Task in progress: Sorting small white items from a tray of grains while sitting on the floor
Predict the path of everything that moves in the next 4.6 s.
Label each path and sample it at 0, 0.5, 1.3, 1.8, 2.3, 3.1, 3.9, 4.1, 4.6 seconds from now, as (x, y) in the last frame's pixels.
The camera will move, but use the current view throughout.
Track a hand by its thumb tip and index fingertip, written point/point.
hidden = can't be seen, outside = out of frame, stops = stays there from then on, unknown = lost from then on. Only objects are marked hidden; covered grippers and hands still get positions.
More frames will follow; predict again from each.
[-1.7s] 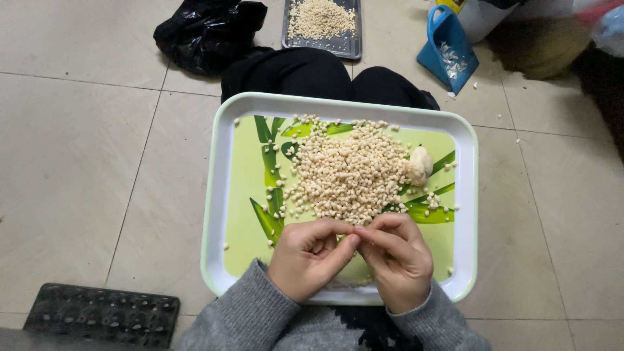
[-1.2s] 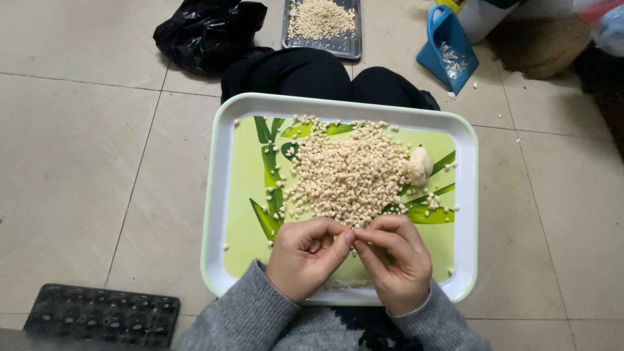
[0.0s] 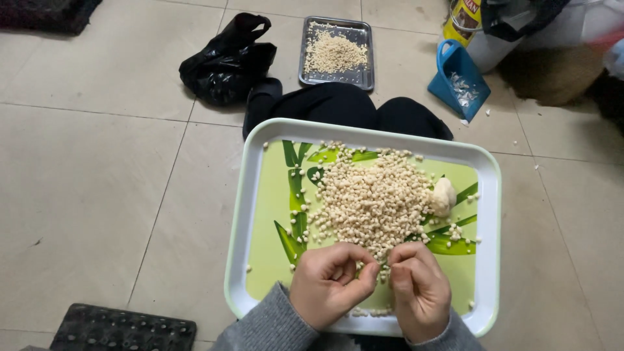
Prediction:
small piece of white dough: hidden hidden hidden hidden (339, 242) (373, 266) hidden hidden hidden
left hand: (371, 274)/(370, 271) (370, 265)/(369, 267) (365, 271)/(361, 273) (369, 269)/(362, 262) (343, 257)/(346, 220) (370, 276)/(378, 255) (355, 274)/(371, 268) (372, 283)/(374, 278) (366, 277)/(365, 275)
right hand: (394, 269)/(390, 279) (381, 271)/(382, 252) (381, 273)/(382, 267) (384, 261)/(393, 233) (441, 226)/(455, 205) (378, 271)/(380, 263) (383, 275)/(389, 278) (374, 280)/(380, 271) (375, 277)/(376, 268)

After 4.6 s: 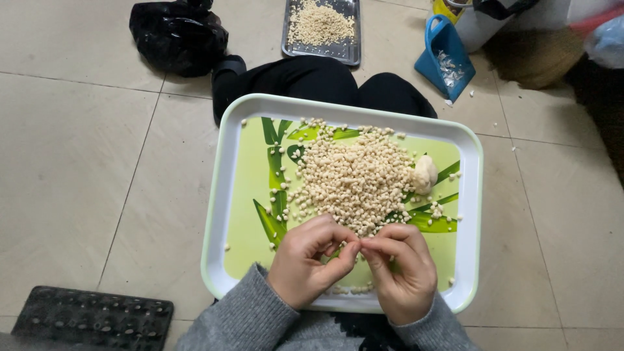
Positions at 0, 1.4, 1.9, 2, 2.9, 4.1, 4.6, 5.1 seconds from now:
small piece of white dough: hidden hidden hidden hidden (337, 232) (361, 230) (362, 232) (368, 242)
left hand: (354, 249)/(353, 247) (355, 244)/(333, 260) (356, 251)/(360, 246) (353, 254)/(356, 250) (336, 236)/(353, 203) (356, 243)/(363, 223) (358, 241)/(359, 226) (360, 254)/(357, 245)

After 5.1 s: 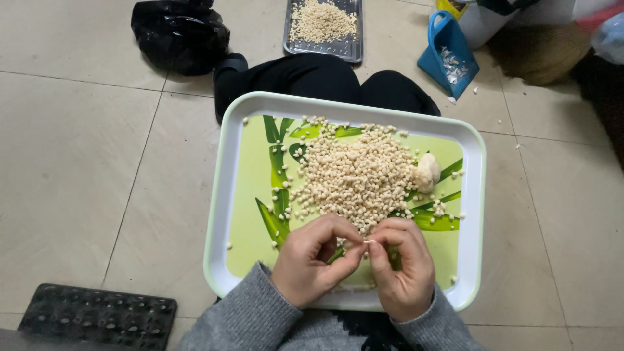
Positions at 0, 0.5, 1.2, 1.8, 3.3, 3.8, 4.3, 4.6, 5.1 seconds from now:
left hand: (360, 253)/(357, 244) (357, 249)/(369, 236) (359, 257)/(357, 250) (360, 244)/(335, 260) (348, 247)/(361, 224) (356, 256)/(369, 236) (363, 253)/(373, 240) (359, 254)/(364, 245) (359, 245)/(345, 249)
right hand: (368, 247)/(370, 242) (371, 244)/(367, 237) (364, 259)/(364, 254) (365, 244)/(369, 236) (376, 245)/(378, 241) (367, 250)/(370, 245) (373, 251)/(375, 253) (367, 252)/(370, 249) (373, 241)/(372, 231)

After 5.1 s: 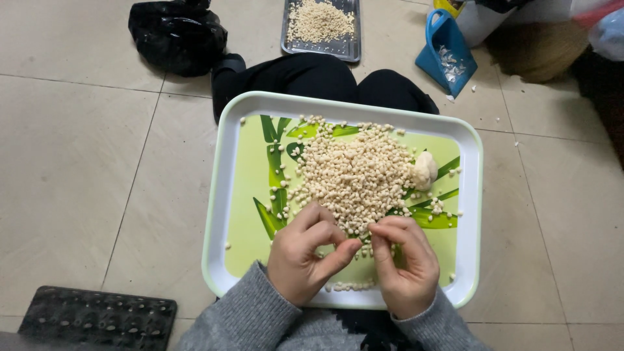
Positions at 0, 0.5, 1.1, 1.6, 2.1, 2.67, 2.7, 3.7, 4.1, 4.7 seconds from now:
small piece of white dough: hidden hidden (355, 247) (364, 241) (341, 251) hidden hidden hidden (349, 234) (350, 237)
left hand: (357, 244)/(343, 248) (338, 240)/(355, 218) (346, 254)/(363, 225) (358, 252)/(365, 231) (353, 258)/(355, 251) (349, 255)/(343, 263) (349, 253)/(341, 264) (347, 236)/(358, 217) (361, 239)/(354, 233) (360, 245)/(355, 241)
right hand: (372, 240)/(370, 230) (357, 246)/(365, 239) (359, 251)/(361, 246) (368, 245)/(374, 237) (363, 249)/(362, 243) (384, 246)/(377, 257) (381, 246)/(376, 257) (364, 240)/(365, 222) (358, 247)/(360, 226) (368, 243)/(369, 240)

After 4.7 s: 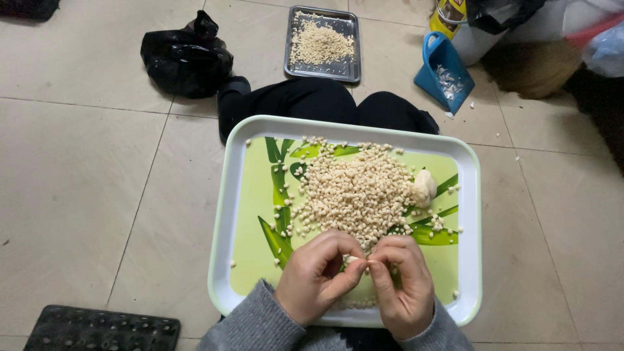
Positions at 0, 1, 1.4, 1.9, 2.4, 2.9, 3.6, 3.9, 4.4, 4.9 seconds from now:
green and white plastic tray: (347, 220) (347, 220) (347, 220) (347, 220) (347, 220) (347, 220) (347, 220) (340, 233) (339, 249) (365, 237)
small piece of white dough: (352, 259) (370, 258) hidden hidden hidden hidden hidden hidden hidden hidden
left hand: (362, 267)/(358, 264) (364, 264)/(368, 250) (357, 267)/(359, 260) (358, 261)/(348, 267) (363, 265)/(361, 256) (358, 266)/(355, 264) (375, 236)/(366, 241) (225, 207)/(213, 182) (191, 238)/(207, 238) (321, 249)/(338, 223)
right hand: (371, 265)/(372, 262) (372, 262)/(370, 263) (366, 269)/(365, 268) (362, 271)/(367, 261) (364, 270)/(373, 262) (366, 270)/(369, 260) (456, 248)/(458, 245) (470, 236)/(488, 222) (468, 264)/(467, 244) (471, 258)/(458, 227)

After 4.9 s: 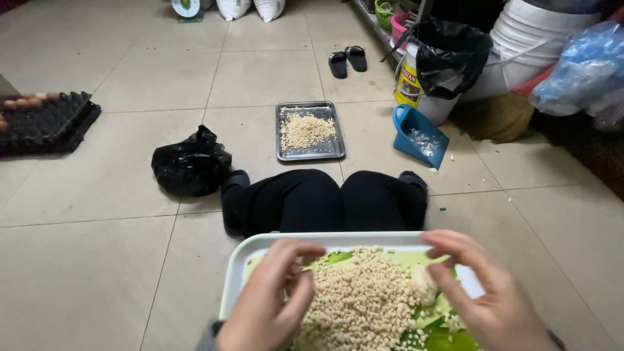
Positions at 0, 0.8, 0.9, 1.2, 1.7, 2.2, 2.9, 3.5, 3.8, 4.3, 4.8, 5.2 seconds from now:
small piece of white dough: hidden hidden hidden (378, 271) (376, 254) (382, 258) (392, 263) (389, 258) (389, 257) (386, 265) (385, 264) (390, 267)
left hand: (305, 275)/(318, 252) (379, 273)/(382, 241) (378, 267)/(383, 237) (382, 274)/(383, 245) (374, 264)/(369, 231) (378, 278)/(377, 270) (356, 248)/(361, 253) (352, 246)/(359, 231) (356, 249)/(359, 228) (377, 271)/(381, 262) (372, 263)/(373, 268) (372, 272)/(368, 278)
right hand: (438, 271)/(428, 246) (387, 286)/(379, 265) (387, 281)/(382, 260) (386, 281)/(384, 270) (376, 272)/(375, 259) (379, 269)/(373, 258) (378, 266)/(380, 261) (377, 264)/(377, 253) (378, 262)/(377, 250) (379, 267)/(374, 250) (377, 269)/(377, 254) (380, 270)/(381, 263)

